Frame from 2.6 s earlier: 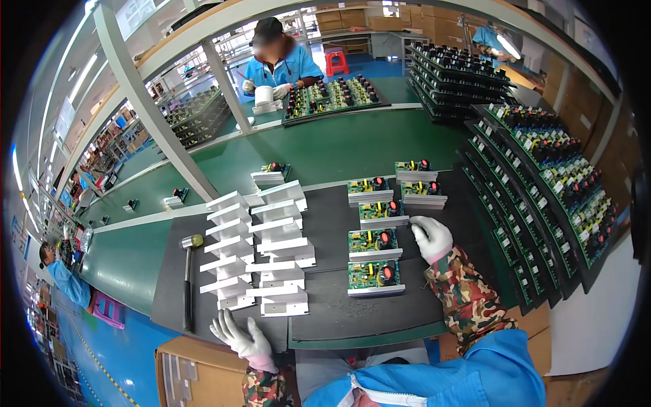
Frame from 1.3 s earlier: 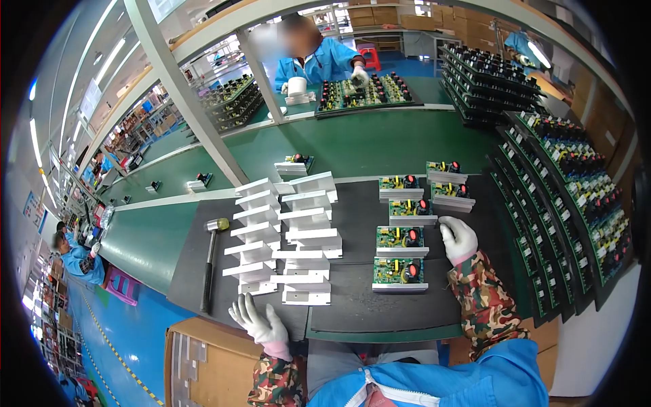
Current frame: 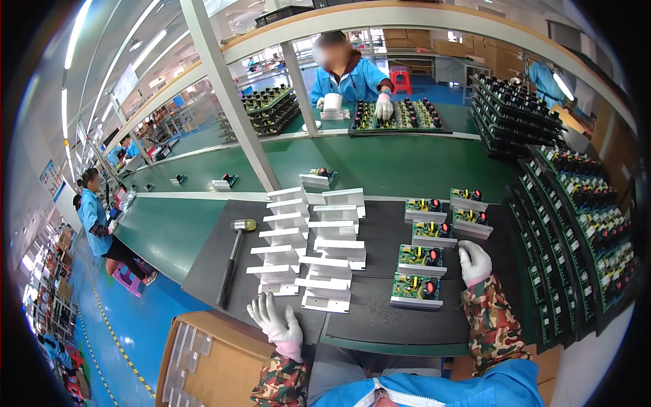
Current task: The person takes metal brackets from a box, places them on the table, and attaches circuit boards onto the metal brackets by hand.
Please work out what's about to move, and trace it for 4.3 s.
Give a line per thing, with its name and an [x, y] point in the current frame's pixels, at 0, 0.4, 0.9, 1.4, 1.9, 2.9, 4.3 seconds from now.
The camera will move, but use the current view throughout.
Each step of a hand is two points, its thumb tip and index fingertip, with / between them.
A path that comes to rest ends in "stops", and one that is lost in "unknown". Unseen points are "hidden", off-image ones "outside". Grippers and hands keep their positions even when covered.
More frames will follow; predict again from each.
circuit board on metal bracket: [469, 198] [469, 198] [469, 198] [462, 197] [450, 179] [421, 186] [421, 186]
circuit board on metal bracket: [472, 222] [472, 222] [472, 222] [472, 222] [472, 222] [467, 219] [492, 214]
right hand: [462, 249]/[461, 244] [462, 250]/[462, 245] [471, 226]/[476, 211] [473, 211]/[466, 198] [465, 191]/[461, 177] [479, 233]/[476, 215] [415, 310]/[414, 260]

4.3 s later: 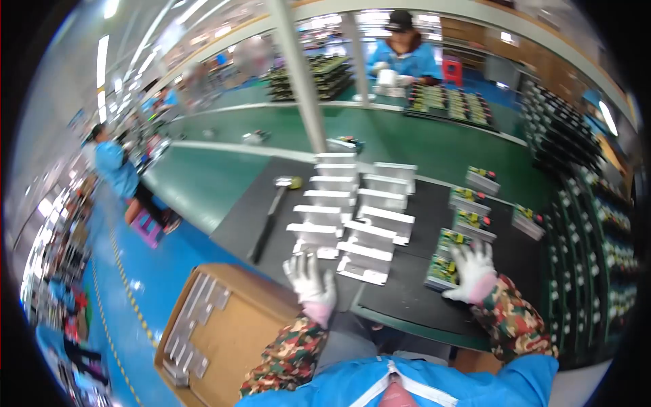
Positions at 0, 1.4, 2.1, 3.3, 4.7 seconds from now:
circuit board on metal bracket: [454, 243] [525, 241] stops
circuit board on metal bracket: [444, 273] [517, 262] [522, 265] stops
silver metal bracket: [364, 263] [364, 263] [364, 263] [364, 263] [377, 272]
left hand: [328, 273]/[313, 253] [326, 273]/[312, 253] [326, 274]/[312, 253] [329, 273]/[314, 252] [419, 265]/[414, 249]
right hand: [447, 296]/[456, 246] [518, 282]/[530, 242] [475, 266]/[484, 252] [472, 268]/[474, 258] [356, 218]/[363, 211]

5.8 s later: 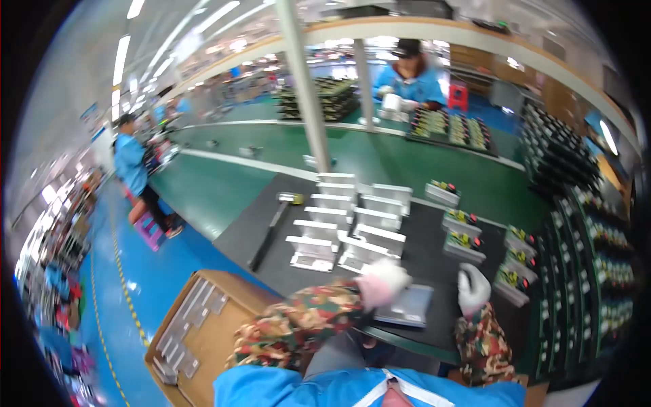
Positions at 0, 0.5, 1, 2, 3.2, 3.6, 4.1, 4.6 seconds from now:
silver metal bracket: [404, 305] [417, 299] stops
left hand: [396, 289]/[398, 285] [412, 245]/[405, 203] [388, 269]/[366, 244] [384, 263]/[372, 239] stops
right hand: [462, 273]/[464, 266] [462, 275]/[462, 272] [458, 275]/[460, 271] [448, 266]/[453, 253] [513, 277]/[526, 261] [478, 275]/[482, 263] stops

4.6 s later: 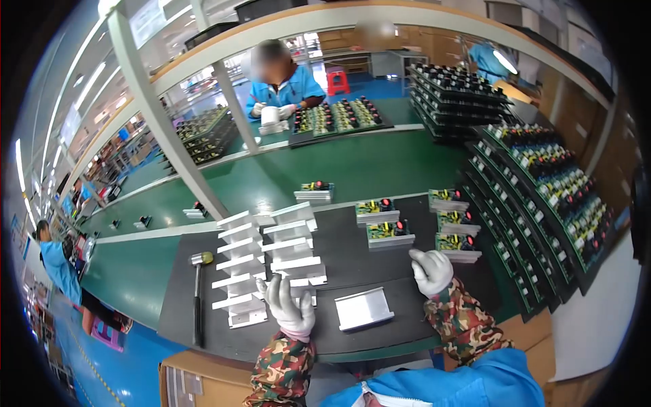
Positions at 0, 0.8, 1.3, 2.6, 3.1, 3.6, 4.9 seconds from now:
silver metal bracket: [363, 309] [363, 309] [363, 309] [385, 317] stops
green circuit board: hidden [597, 257] [589, 234] [418, 321] [416, 320] [396, 319] [385, 314]
left hand: [307, 293]/[284, 279] [305, 296]/[282, 277] [349, 309]/[342, 285] [381, 315]/[377, 299] [378, 315]/[376, 298] [382, 315]/[379, 297] [364, 323]/[354, 301]
right hand: [413, 264]/[413, 254] [534, 278]/[543, 255] [591, 235]/[594, 238] [423, 324]/[434, 318] [422, 324]/[431, 317] [401, 324]/[413, 317] [419, 307]/[418, 283]

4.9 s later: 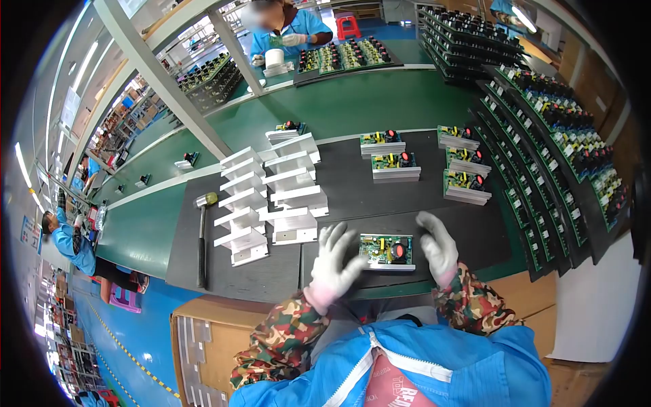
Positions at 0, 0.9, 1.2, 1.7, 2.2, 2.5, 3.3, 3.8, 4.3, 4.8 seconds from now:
circuit board on metal bracket: [458, 136] [458, 136] [458, 136] [438, 112] [432, 111] stops
circuit board on metal bracket: [467, 161] [467, 161] [459, 152] [441, 125] stops
circuit board on metal bracket: [466, 186] [466, 186] [461, 178] [441, 145] [447, 145] stops
silver metal bracket: [387, 256] [387, 256] [387, 256] [387, 256] [382, 257] [448, 213] [461, 175] stops
green circuit board: [387, 249] [387, 249] [387, 249] [387, 249] [382, 251] [447, 206] [459, 167] stops
silver metal bracket: [291, 225] [291, 225] [291, 225] [291, 225] [291, 225] [291, 225] [291, 225] [300, 229] [362, 240] [364, 251]
green circuit board: hidden hidden hidden hidden hidden hidden hidden hidden [583, 152] [411, 255]
left hand: [364, 257]/[354, 233] [383, 274]/[379, 252] [340, 266]/[320, 238] [306, 273]/[284, 252] [303, 270]/[283, 253] [305, 271]/[284, 252] [292, 223]/[278, 199] [285, 222]/[285, 210] [367, 246]/[355, 215] [361, 244]/[361, 232]
right hand: [421, 242]/[422, 217] [464, 216]/[472, 163] [473, 199]/[465, 152] [450, 164]/[449, 119] [398, 272]/[389, 255] [466, 223]/[459, 201] [463, 225]/[462, 190] [573, 158]/[585, 133] [576, 147]/[586, 145] [419, 260]/[433, 254]

